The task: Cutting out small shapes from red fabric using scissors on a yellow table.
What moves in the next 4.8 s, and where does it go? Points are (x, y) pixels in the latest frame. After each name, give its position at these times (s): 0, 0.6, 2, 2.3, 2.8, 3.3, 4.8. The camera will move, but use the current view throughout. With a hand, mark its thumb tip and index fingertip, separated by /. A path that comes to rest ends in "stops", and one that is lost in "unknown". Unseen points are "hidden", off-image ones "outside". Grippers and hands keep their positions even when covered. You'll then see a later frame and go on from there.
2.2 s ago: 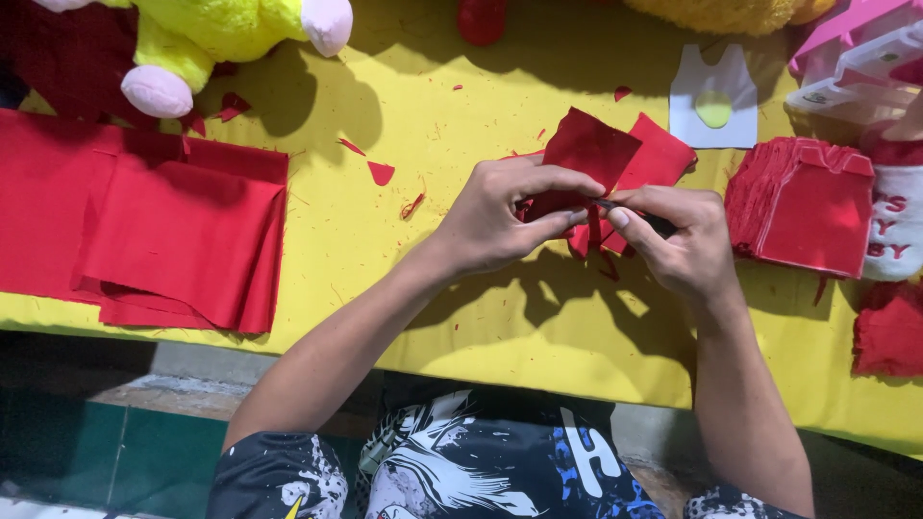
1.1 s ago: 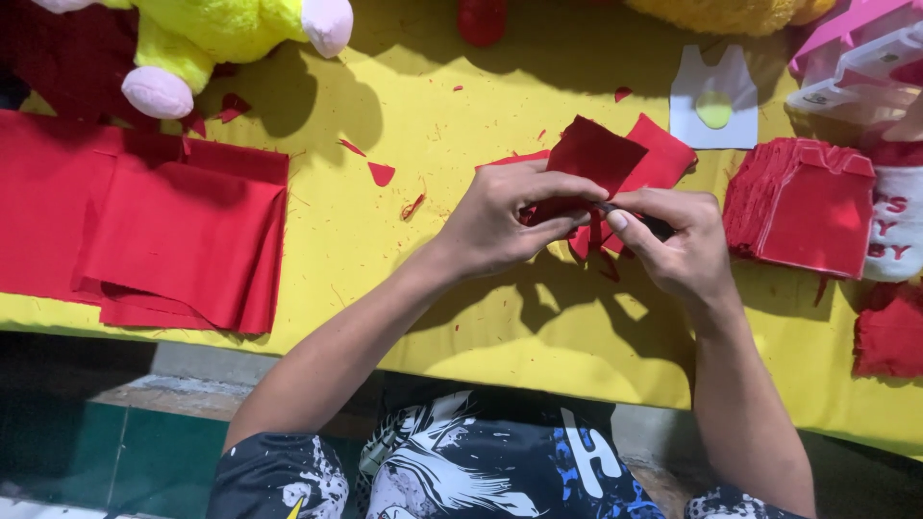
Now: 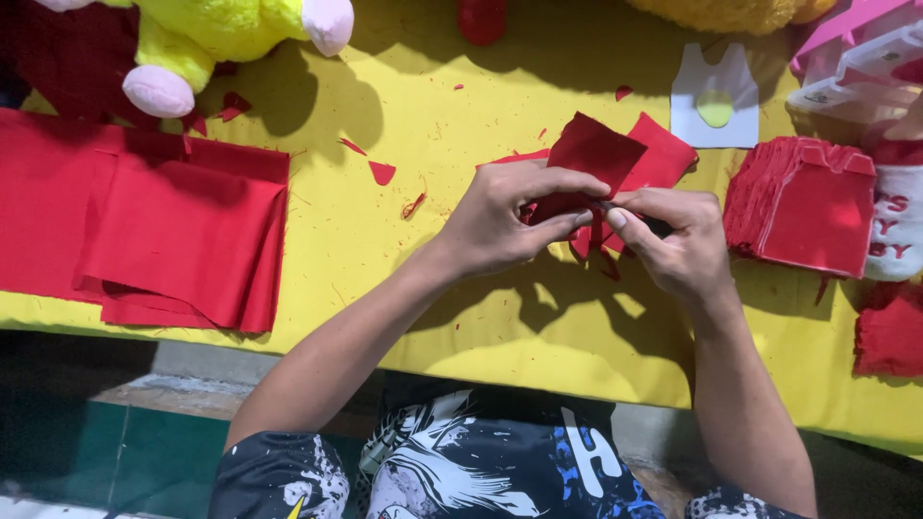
small red fabric piece with chalk outline: (584, 176) (583, 175) (583, 177) (582, 177) (584, 175) (584, 177) (572, 196)
right hand: (608, 210)/(603, 217) (608, 211)/(606, 227) (611, 213)/(620, 244) (610, 215)/(620, 243) (609, 213)/(621, 245) (607, 215)/(620, 244) (619, 215)/(605, 215)

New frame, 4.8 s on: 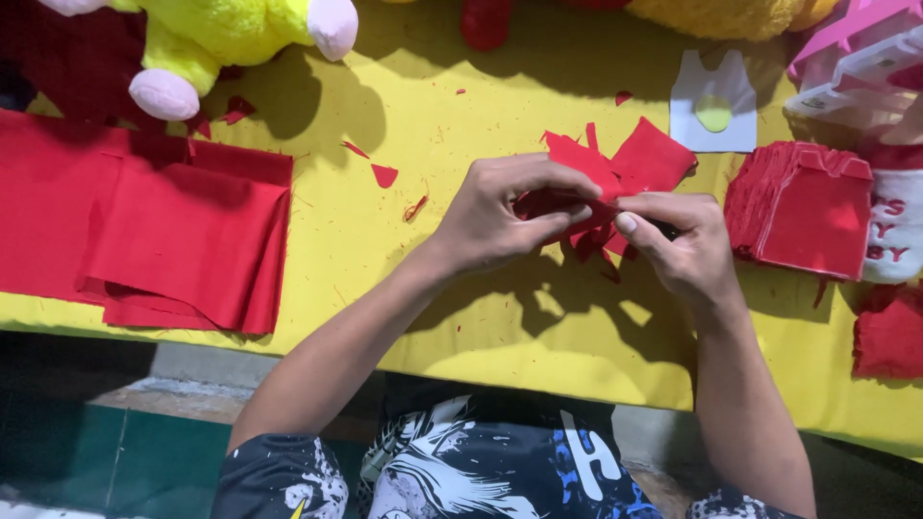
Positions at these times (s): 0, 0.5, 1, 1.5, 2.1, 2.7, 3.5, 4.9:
small red fabric piece with chalk outline: (574, 198) (585, 204) (589, 212) (588, 216) (591, 215) (590, 216) stops
left hand: (592, 211)/(599, 190) (590, 219)/(598, 203) (582, 227)/(598, 212) (589, 227)/(601, 215) (593, 229)/(603, 217) (591, 229)/(604, 217) (593, 234)/(607, 219) (597, 238)/(613, 218)
right hand: (620, 217)/(605, 217) (626, 221)/(629, 246) (617, 224)/(625, 249) (616, 225)/(628, 253) (618, 227)/(631, 252) (607, 225)/(622, 250) (609, 229)/(609, 242) (608, 230)/(611, 246)

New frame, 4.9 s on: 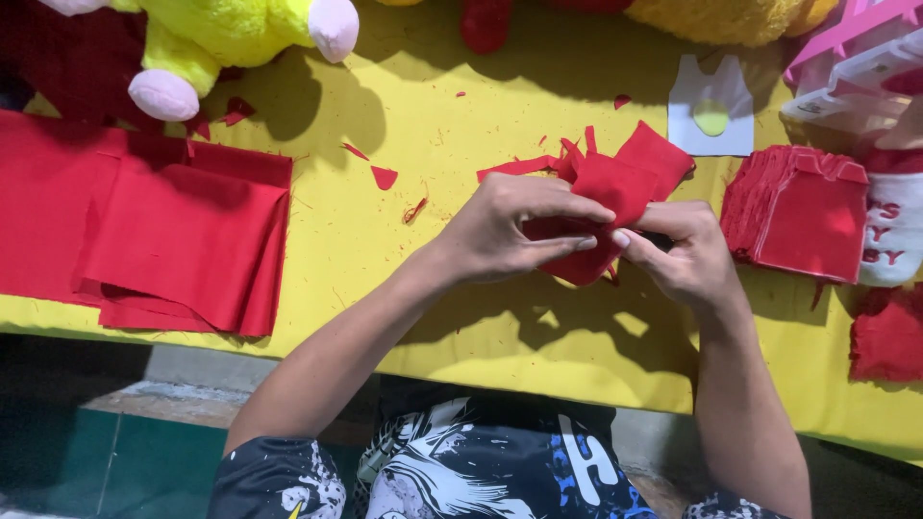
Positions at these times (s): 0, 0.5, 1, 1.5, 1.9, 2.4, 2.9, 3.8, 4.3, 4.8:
left hand: (598, 238)/(613, 218) (600, 236)/(614, 217) (601, 239)/(616, 216) (600, 245)/(617, 220) (603, 245)/(619, 220) (603, 250)/(622, 222) (591, 222)/(608, 207) (595, 229)/(616, 197) stops
right hand: (608, 231)/(611, 247) (610, 230)/(604, 235) (611, 233)/(602, 233) (607, 234)/(603, 241) (608, 233)/(605, 242) (608, 237)/(607, 247) (626, 227)/(620, 234) (614, 227)/(610, 228) (613, 233)/(612, 236) (614, 236)/(611, 244)

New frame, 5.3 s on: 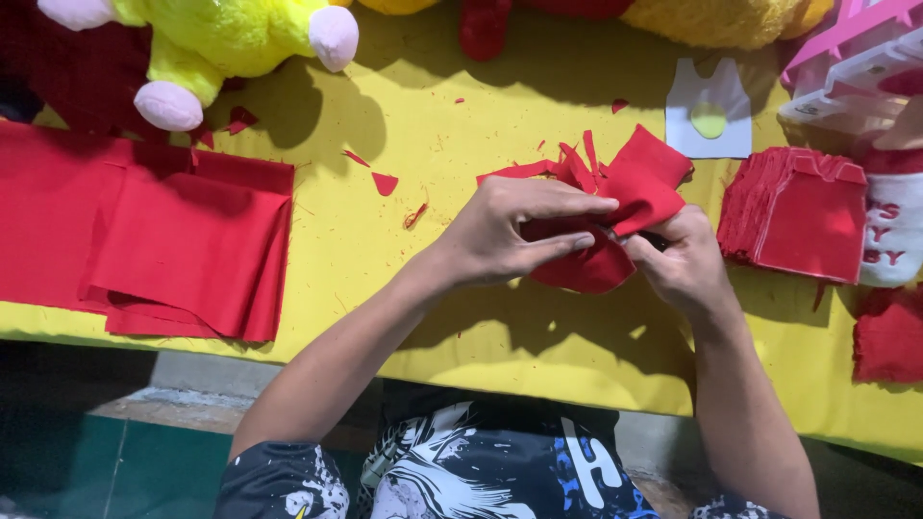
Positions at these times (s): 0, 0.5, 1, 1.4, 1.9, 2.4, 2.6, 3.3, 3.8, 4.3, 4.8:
small red fabric piece with chalk outline: (606, 225) (605, 225) (604, 226) (605, 225) (604, 228) (606, 230) (602, 225) (572, 236) (581, 211) (579, 235) (581, 228)
small black thread snips: (643, 241) (641, 241) (640, 240) (642, 241) (641, 241) (642, 242) (645, 239) (638, 227) (673, 204) (649, 219) (646, 217)
left hand: (594, 237)/(613, 206) (596, 240)/(613, 208) (597, 238)/(617, 206) (597, 237)/(617, 204) (598, 240)/(617, 208) (598, 246)/(621, 211) (598, 237)/(619, 198) (583, 218)/(594, 139) (581, 215)/(579, 178) (582, 225)/(584, 191) (576, 201)/(597, 172)
right hand: (616, 238)/(611, 243) (610, 237)/(609, 244) (609, 232)/(611, 241) (607, 230)/(612, 243) (605, 231)/(609, 242) (597, 233)/(616, 252) (600, 236)/(619, 250) (596, 227)/(600, 231) (631, 191)/(636, 217) (614, 220)/(617, 230) (608, 217)/(613, 184)

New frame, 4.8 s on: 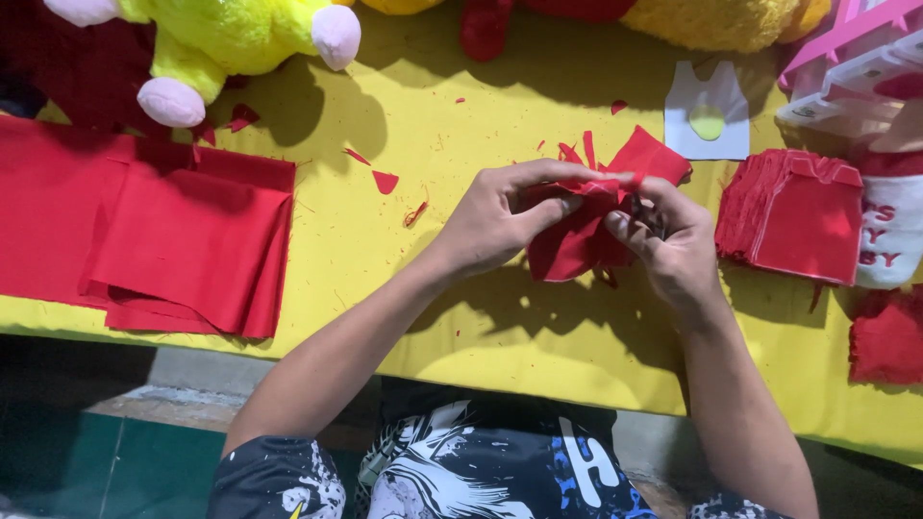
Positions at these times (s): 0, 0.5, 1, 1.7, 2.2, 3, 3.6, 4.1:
small red fabric piece with chalk outline: (580, 228) (575, 219) (567, 223) (558, 197) (554, 201) (549, 185) (555, 202) (558, 204)
small black thread snips: (645, 218) (637, 222) (624, 234) (654, 208) (641, 213) (651, 208) (625, 215) (631, 220)
left hand: (575, 200)/(596, 171) (586, 197)/(584, 180) (567, 186)/(568, 126) (582, 201)/(586, 168) (577, 199)/(581, 181) (552, 172)/(571, 162) (582, 199)/(587, 182) (592, 199)/(590, 173)
right hand: (607, 217)/(612, 184) (594, 219)/(605, 235) (593, 233)/(609, 256) (615, 213)/(616, 224) (621, 213)/(603, 209) (622, 212)/(609, 203) (602, 221)/(591, 202) (607, 220)/(591, 200)

